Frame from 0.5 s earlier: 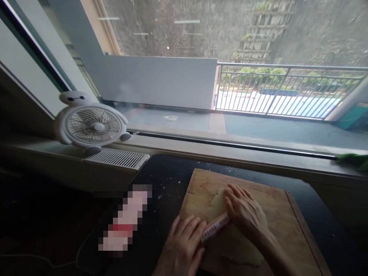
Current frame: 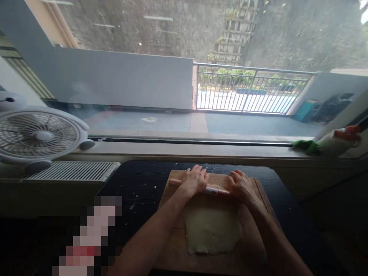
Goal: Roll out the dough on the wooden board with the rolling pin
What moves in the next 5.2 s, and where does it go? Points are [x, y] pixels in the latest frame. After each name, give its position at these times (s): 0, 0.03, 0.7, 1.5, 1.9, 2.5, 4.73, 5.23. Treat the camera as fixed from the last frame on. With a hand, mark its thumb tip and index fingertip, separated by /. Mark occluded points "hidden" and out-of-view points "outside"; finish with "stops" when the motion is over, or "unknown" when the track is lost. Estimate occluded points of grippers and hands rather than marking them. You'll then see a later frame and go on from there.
wooden rolling pin with red and white label: [208, 190] [208, 190] [209, 189] [209, 184] [209, 194] [216, 190] [202, 229] [196, 227]
left hand: [209, 176]/[208, 175] [209, 178]/[208, 176] [211, 175]/[209, 175] [209, 172]/[208, 170] [207, 182]/[206, 175] [221, 175]/[221, 172] unknown
right hand: [232, 178]/[229, 178] [232, 180]/[229, 180] [229, 179]/[226, 179] [228, 174]/[226, 168] [222, 198]/[219, 189] [238, 207]/[236, 195] [228, 218]/[227, 198] [216, 209]/[214, 194]

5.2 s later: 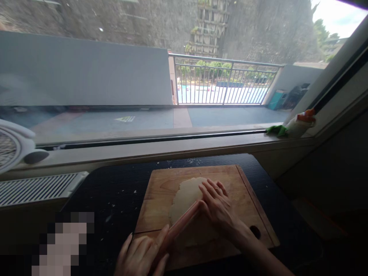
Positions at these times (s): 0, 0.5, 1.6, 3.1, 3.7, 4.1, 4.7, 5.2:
wooden rolling pin with red and white label: [182, 223] [178, 214] [190, 220] [193, 227] [201, 219] [211, 214] [220, 205] [223, 197]
right hand: [201, 201]/[198, 187] [192, 191]/[193, 179] [218, 218]/[214, 199] [214, 214]/[212, 196] [231, 241]/[224, 219] [232, 227]/[227, 214] [236, 227]/[234, 211] [246, 220]/[242, 206]

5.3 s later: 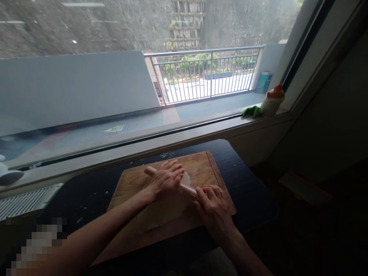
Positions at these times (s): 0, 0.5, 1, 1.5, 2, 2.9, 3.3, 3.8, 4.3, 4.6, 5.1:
wooden rolling pin with red and white label: [180, 187] [183, 181] [187, 174] [188, 174] [185, 179] [162, 184] [158, 180] [153, 182] [155, 181] [155, 183] [150, 182]
left hand: [183, 173]/[187, 168] [188, 164]/[191, 161] [197, 155]/[196, 155] [199, 154]/[197, 153] [192, 162]/[192, 158] [149, 194]/[152, 183] [145, 188]/[149, 184] [144, 196]/[146, 186] [139, 189]/[143, 180] [140, 197]/[144, 187] [137, 196]/[139, 190]
right hand: [197, 202]/[195, 189] [200, 198]/[198, 186] [203, 191]/[203, 184] [204, 190]/[204, 182] [200, 194]/[200, 184] [173, 171]/[174, 171] [165, 160]/[167, 161] [154, 164]/[157, 163] [159, 163]/[164, 162] [157, 167]/[162, 164] [149, 162]/[153, 157]

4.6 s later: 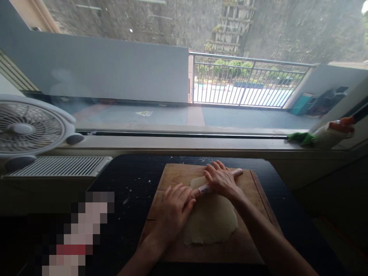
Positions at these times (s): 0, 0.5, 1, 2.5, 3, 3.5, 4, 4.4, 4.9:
wooden rolling pin with red and white label: [204, 189] [198, 186] [195, 181] [206, 214] [188, 202] [190, 206] [194, 211] [189, 207] [189, 206]
left hand: [191, 200]/[194, 190] [190, 198]/[191, 191] [179, 202]/[180, 191] [182, 228]/[188, 212] [170, 223]/[170, 209] [174, 224]/[175, 210] [169, 227]/[172, 213] [165, 231]/[165, 215] [163, 232]/[163, 216]
right hand: [206, 171]/[207, 168] [197, 163]/[199, 158] [191, 159]/[195, 157] [217, 188]/[215, 180] [195, 178]/[195, 177] [202, 191]/[203, 180] [210, 206]/[209, 191] [204, 186]/[202, 182] [204, 180]/[202, 174]

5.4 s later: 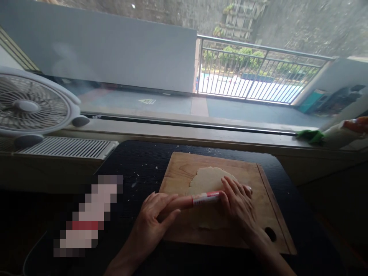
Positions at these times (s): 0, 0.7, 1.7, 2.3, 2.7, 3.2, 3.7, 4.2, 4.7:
wooden rolling pin with red and white label: [202, 199] [204, 200] [198, 192] [201, 194] [203, 197] [197, 189] [220, 194] [218, 198] [224, 197]
left hand: [177, 213]/[179, 197] [177, 211]/[180, 196] [175, 218]/[176, 201] [180, 212]/[181, 197] [178, 212]/[181, 195] [179, 213]/[180, 199] [215, 171]/[215, 163] [207, 186]/[209, 170] [223, 170]/[218, 160]
right hand: [224, 193]/[222, 179] [222, 206]/[224, 185] [209, 165]/[209, 158] [216, 176]/[216, 167] [222, 191]/[219, 179] [203, 156]/[204, 155] [236, 219]/[235, 200] [238, 227]/[236, 205] [244, 221]/[238, 202]

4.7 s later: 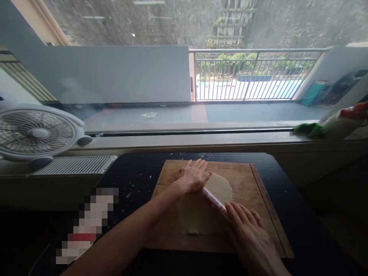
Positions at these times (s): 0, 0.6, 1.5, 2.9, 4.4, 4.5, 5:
wooden rolling pin with red and white label: [213, 201] [216, 189] [219, 190] [222, 185] [206, 217] [208, 208] [204, 222]
left hand: [211, 174]/[208, 164] [219, 157]/[215, 155] [213, 166]/[215, 164] [218, 169]/[217, 164] [192, 206]/[193, 188] [197, 191]/[196, 179] [186, 216]/[187, 194]
right hand: [233, 225]/[226, 205] [238, 214]/[235, 197] [236, 210]/[232, 194] [232, 197]/[231, 183] [216, 229]/[216, 206] [216, 213]/[217, 196] [212, 237]/[211, 209]

